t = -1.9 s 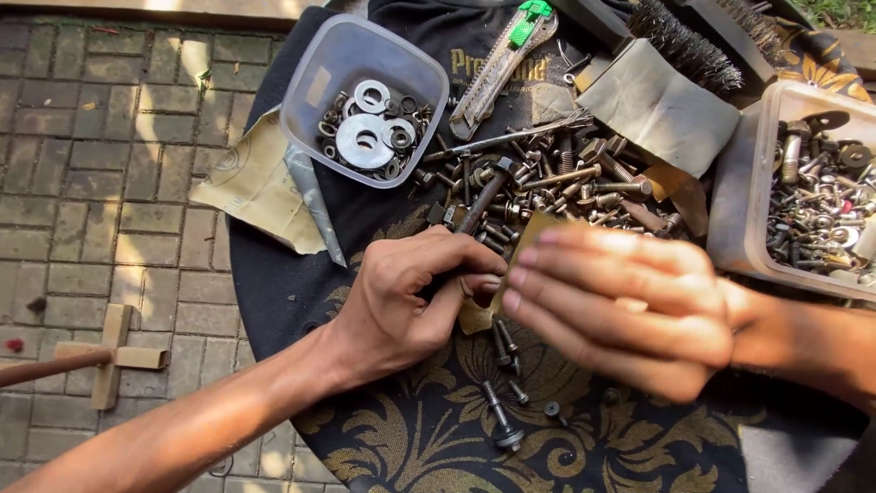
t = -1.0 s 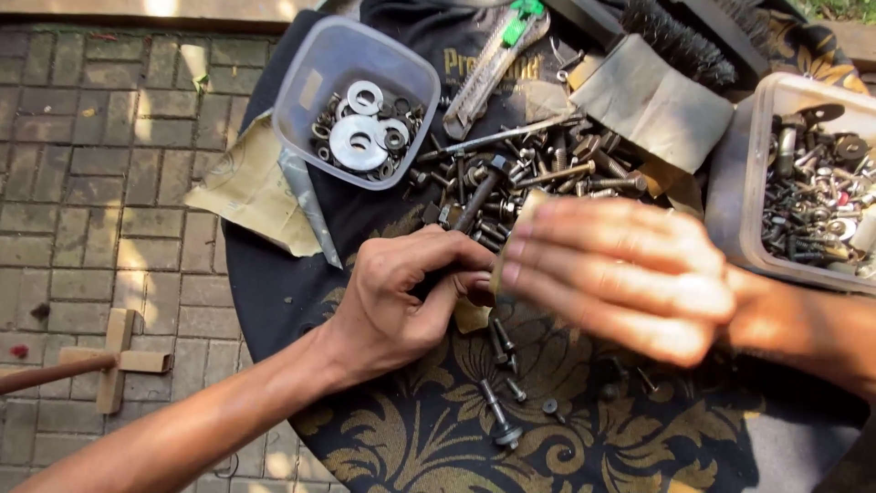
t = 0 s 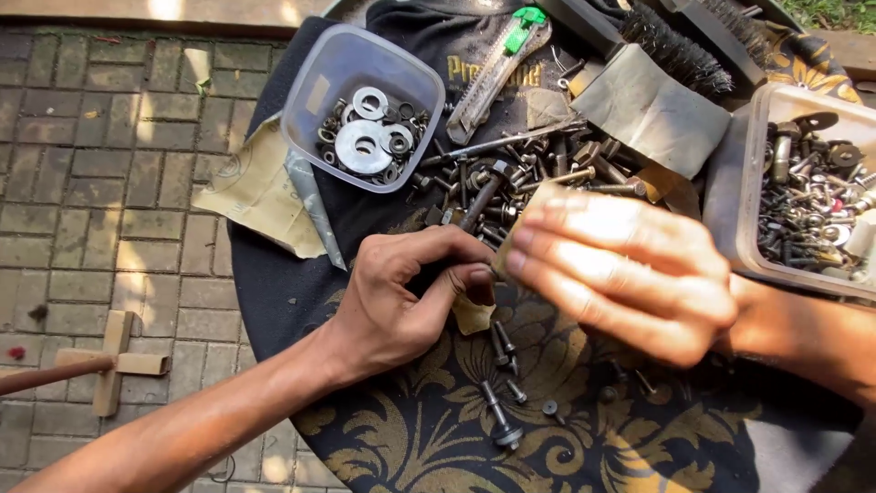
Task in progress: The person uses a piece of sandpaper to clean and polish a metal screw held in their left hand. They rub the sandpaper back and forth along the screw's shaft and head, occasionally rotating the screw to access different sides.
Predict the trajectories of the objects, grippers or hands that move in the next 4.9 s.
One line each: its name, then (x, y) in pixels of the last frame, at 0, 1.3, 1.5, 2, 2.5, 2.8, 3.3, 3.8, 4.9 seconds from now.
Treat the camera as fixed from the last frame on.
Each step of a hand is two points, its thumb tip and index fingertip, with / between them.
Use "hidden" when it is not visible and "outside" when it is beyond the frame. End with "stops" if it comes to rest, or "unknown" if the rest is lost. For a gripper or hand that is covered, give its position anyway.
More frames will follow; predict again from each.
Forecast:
folded yellow sandpaper piece: (527, 222) (523, 269) (521, 264) (527, 258) (534, 260) (535, 267) (534, 265) (522, 237) (531, 255)
small metal screw: (489, 270) (510, 277) (506, 273) (507, 277) (510, 278) (512, 277) (511, 277) (498, 270) (508, 280)
left hand: (475, 267)/(491, 272) (507, 276)/(501, 264) (502, 274)/(496, 260) (502, 277)/(497, 263) (502, 279)/(494, 262) (504, 276)/(498, 265) (503, 277)/(497, 266) (503, 273)/(494, 262) (505, 280)/(499, 266)
right hand: (541, 292)/(513, 257) (554, 306)/(520, 286) (547, 307)/(514, 284) (549, 318)/(517, 291) (554, 325)/(521, 297) (553, 330)/(520, 308) (549, 330)/(521, 302) (542, 305)/(502, 269) (549, 309)/(521, 289)

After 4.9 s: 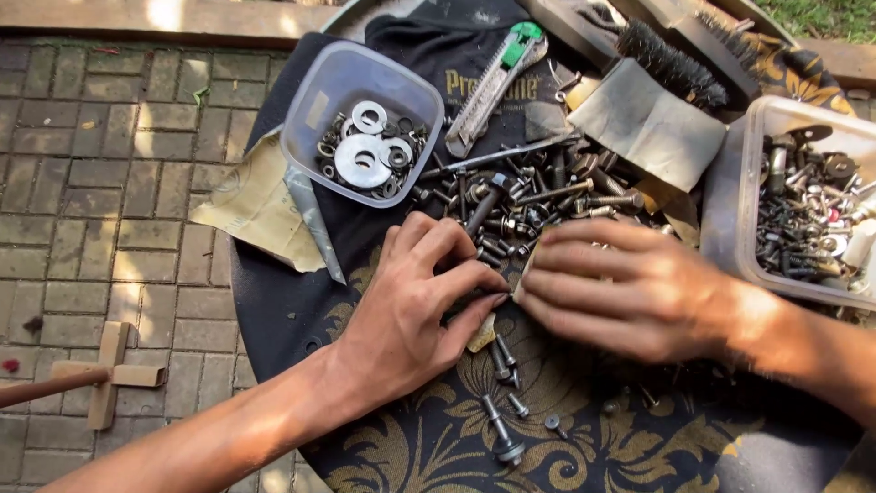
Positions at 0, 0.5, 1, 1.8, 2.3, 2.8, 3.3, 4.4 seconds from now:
folded yellow sandpaper piece: (530, 270) (537, 270) (567, 263) (631, 248) (574, 245) (543, 251) (544, 254) (542, 262)
right hand: (548, 324)/(520, 303) (550, 316)/(528, 298) (542, 322)/(552, 321) (619, 320)/(582, 289) (580, 314)/(546, 292) (564, 315)/(526, 295) (553, 321)/(525, 297) (574, 317)/(534, 291)

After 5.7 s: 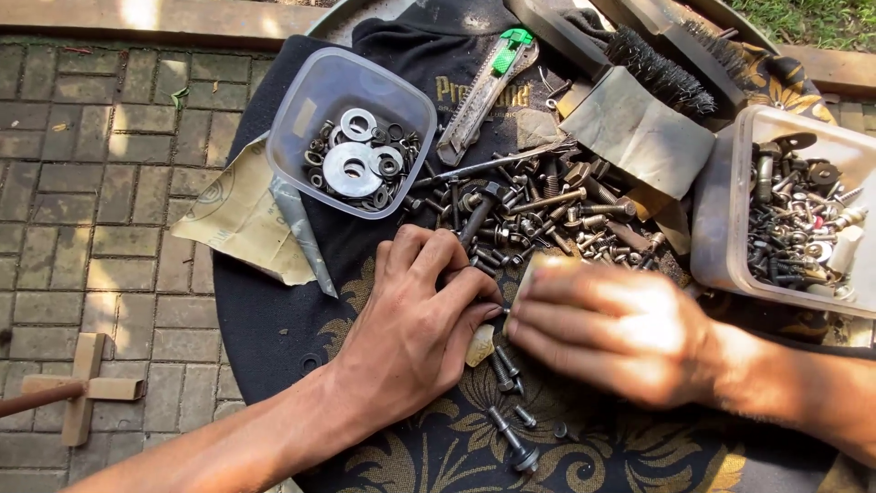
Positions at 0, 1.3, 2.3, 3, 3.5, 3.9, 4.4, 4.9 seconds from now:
folded yellow sandpaper piece: (528, 283) (534, 275) (530, 282) (525, 285) (527, 290) (536, 269) (541, 258) (529, 289)
left hand: (488, 301)/(486, 296) (504, 309)/(501, 301) (495, 287)/(510, 292) (499, 292)/(500, 295) (505, 291)/(504, 294) (500, 294)/(505, 296) (504, 294)/(503, 300) (504, 304)/(498, 304)
right hand: (549, 352)/(515, 329) (575, 331)/(531, 300) (557, 359)/(524, 339) (556, 355)/(519, 333) (553, 367)/(517, 340) (565, 336)/(523, 303) (563, 321)/(528, 282) (559, 355)/(520, 330)

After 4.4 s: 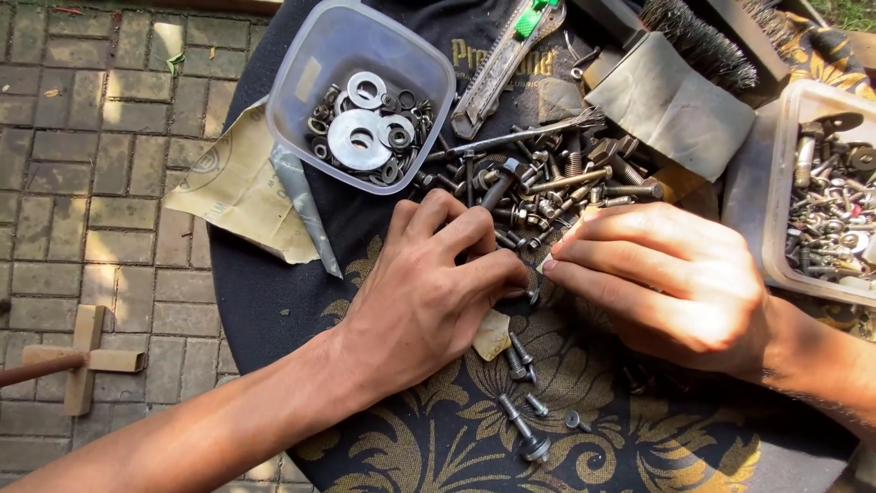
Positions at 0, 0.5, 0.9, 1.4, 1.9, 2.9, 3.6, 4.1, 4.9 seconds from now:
folded yellow sandpaper piece: (565, 240) (548, 272) (554, 273) (551, 280) (549, 285) (549, 290) (576, 284) (555, 285) (559, 270)
left hand: (521, 276)/(519, 283) (520, 287)/(514, 287) (523, 293)/(510, 287) (524, 300)/(507, 287) stops
right hand: (588, 308)/(549, 265) (579, 343)/(536, 315) (577, 360)/(534, 329) (561, 371)/(537, 345) (564, 378)/(531, 350) (582, 380)/(531, 352) (626, 372)/(561, 331) (589, 376)/(534, 348) (588, 352)/(541, 324)

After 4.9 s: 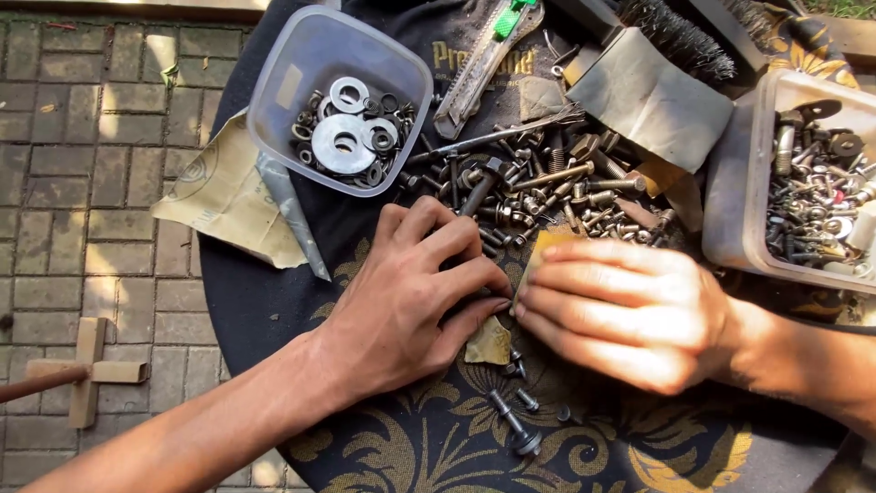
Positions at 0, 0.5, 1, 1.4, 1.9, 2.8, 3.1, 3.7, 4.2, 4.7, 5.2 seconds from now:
folded yellow sandpaper piece: (538, 266) (550, 252) (530, 281) (531, 282) (536, 278) (531, 288) (530, 282) (535, 286) (550, 251) (539, 260) (530, 274)
right hand: (567, 345)/(523, 319) (574, 321)/(536, 294) (568, 346)/(524, 324) (561, 357)/(521, 333) (571, 344)/(527, 314) (560, 374)/(518, 354) (564, 367)/(520, 341) (562, 370)/(525, 345) (580, 308)/(541, 278) (575, 322)/(526, 292) (562, 354)/(515, 328)

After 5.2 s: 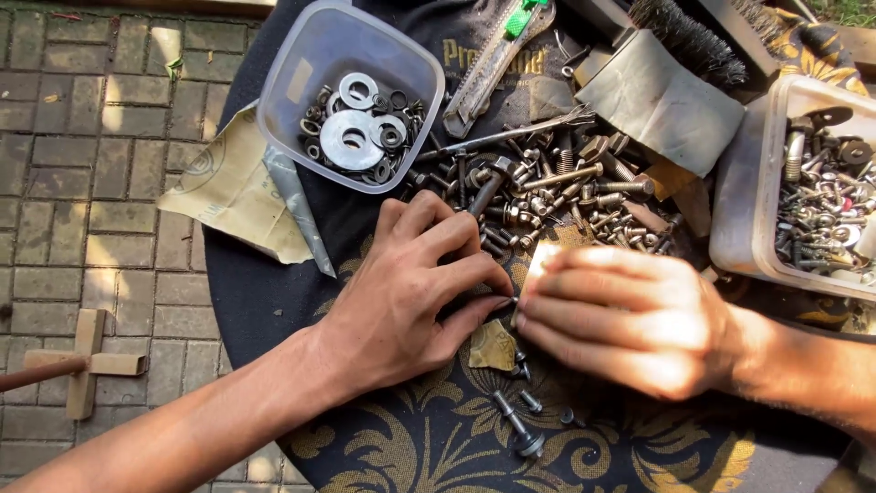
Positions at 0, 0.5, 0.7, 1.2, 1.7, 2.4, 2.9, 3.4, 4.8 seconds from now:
folded yellow sandpaper piece: (538, 274) (539, 281) (548, 261) (542, 256) (549, 248) (531, 284) (531, 287) (531, 289) (514, 237)
right hand: (570, 354)/(522, 328) (560, 351)/(521, 328) (579, 332)/(536, 303) (558, 323)/(526, 301) (566, 312)/(530, 287) (554, 358)/(516, 330) (551, 358)/(517, 330) (557, 369)/(517, 338) (551, 286)/(513, 239)

